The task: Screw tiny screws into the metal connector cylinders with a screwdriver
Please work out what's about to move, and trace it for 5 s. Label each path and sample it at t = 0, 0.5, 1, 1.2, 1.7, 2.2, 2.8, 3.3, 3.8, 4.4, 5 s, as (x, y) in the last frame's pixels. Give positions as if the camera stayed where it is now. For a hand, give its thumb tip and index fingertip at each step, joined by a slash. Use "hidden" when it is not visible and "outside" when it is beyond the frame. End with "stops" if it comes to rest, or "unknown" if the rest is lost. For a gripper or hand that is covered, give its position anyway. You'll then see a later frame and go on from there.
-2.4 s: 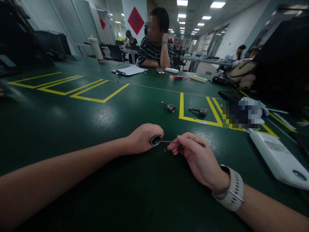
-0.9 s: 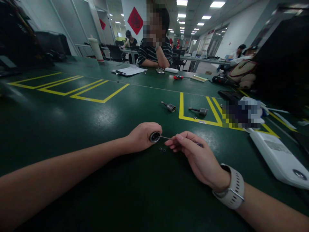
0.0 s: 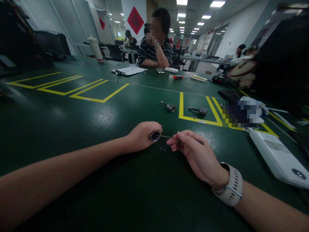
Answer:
metal connector cylinder: (155, 136) (156, 139) (155, 132) (155, 127) (147, 115) (157, 140) (165, 159) (164, 158) (164, 160) (162, 164) (160, 161)
small purple-handled screwdriver: (180, 139) (182, 140) (188, 138) (186, 136) (156, 174) (210, 202) (237, 210) outside (193, 225) (190, 223) (222, 210)
tiny screw: hidden hidden (175, 152) (175, 152) (175, 152) (175, 152) (196, 220) hidden hidden hidden hidden
left hand: (157, 136)/(158, 139) (155, 136)/(156, 140) (157, 133)/(155, 134) (159, 133)/(157, 128) (156, 118)/(152, 110) (172, 151)/(167, 133) (170, 166)/(171, 147) (169, 166)/(172, 147) (167, 166)/(172, 150) (168, 161)/(172, 157) (167, 158)/(171, 155)
right hand: (178, 133)/(174, 139) (177, 134)/(174, 139) (186, 130)/(183, 135) (180, 133)/(177, 132) (151, 190)/(143, 179) (205, 202)/(188, 198) (222, 179)/(233, 227) outside (180, 214)/(176, 222) (174, 213)/(172, 219) (208, 196)/(190, 193)

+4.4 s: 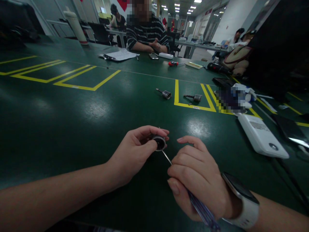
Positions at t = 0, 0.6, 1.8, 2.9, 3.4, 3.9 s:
metal connector cylinder: (158, 143) (157, 141) (159, 128) (163, 145) (163, 144) (156, 130)
small purple-handled screwdriver: (183, 184) (210, 169) (198, 181) (191, 184) (190, 181) (206, 156)
tiny screw: (172, 183) (172, 183) (172, 183) hidden hidden (176, 168)
left hand: (164, 141)/(168, 136) (163, 139)/(167, 135) (162, 132)/(161, 119) (167, 145)/(170, 139) (169, 145)/(170, 138) (163, 134)/(161, 122)
right hand: (171, 179)/(169, 184) (199, 161)/(184, 161) (184, 168)/(184, 182) (174, 175)/(172, 176) (173, 173)/(170, 172) (190, 142)/(192, 164)

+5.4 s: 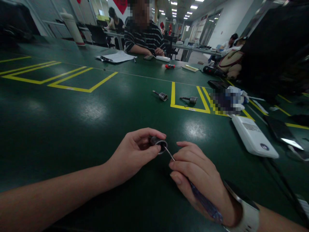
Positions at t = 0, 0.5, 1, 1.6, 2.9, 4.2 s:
metal connector cylinder: (160, 145) (157, 147) (150, 128) (142, 107) (143, 114) (143, 113)
small purple-handled screwdriver: (188, 180) (184, 186) (194, 168) (165, 112) (164, 119) (165, 119)
left hand: (163, 148)/(166, 139) (159, 146)/(165, 141) (155, 137)/(158, 120) (152, 109)/(146, 107) (147, 114)/(146, 115) (148, 113)/(146, 115)
right hand: (173, 172)/(168, 173) (167, 175)/(165, 177) (173, 159)/(173, 161) (160, 109)/(156, 113) (158, 118)/(153, 117) (160, 117)/(154, 114)

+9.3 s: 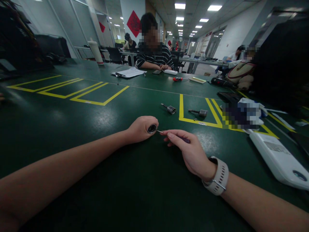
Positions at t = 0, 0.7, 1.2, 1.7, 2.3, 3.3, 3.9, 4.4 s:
right hand: (168, 134)/(162, 132) (171, 131)/(165, 132) (172, 132)/(169, 134) (171, 132)/(165, 132) (171, 131)/(166, 132) (169, 133)/(163, 131) (168, 134)/(162, 132) (166, 137)/(160, 133)

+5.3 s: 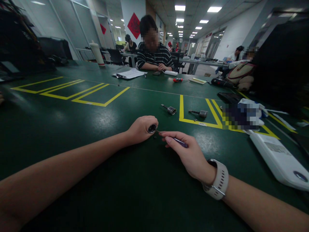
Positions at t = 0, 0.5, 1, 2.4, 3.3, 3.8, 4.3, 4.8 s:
right hand: (165, 139)/(160, 134) (166, 138)/(161, 134) (168, 136)/(162, 134) (167, 137)/(161, 135) (170, 134)/(165, 131) (167, 136)/(162, 133) (168, 136)/(162, 132) (170, 134)/(166, 134)

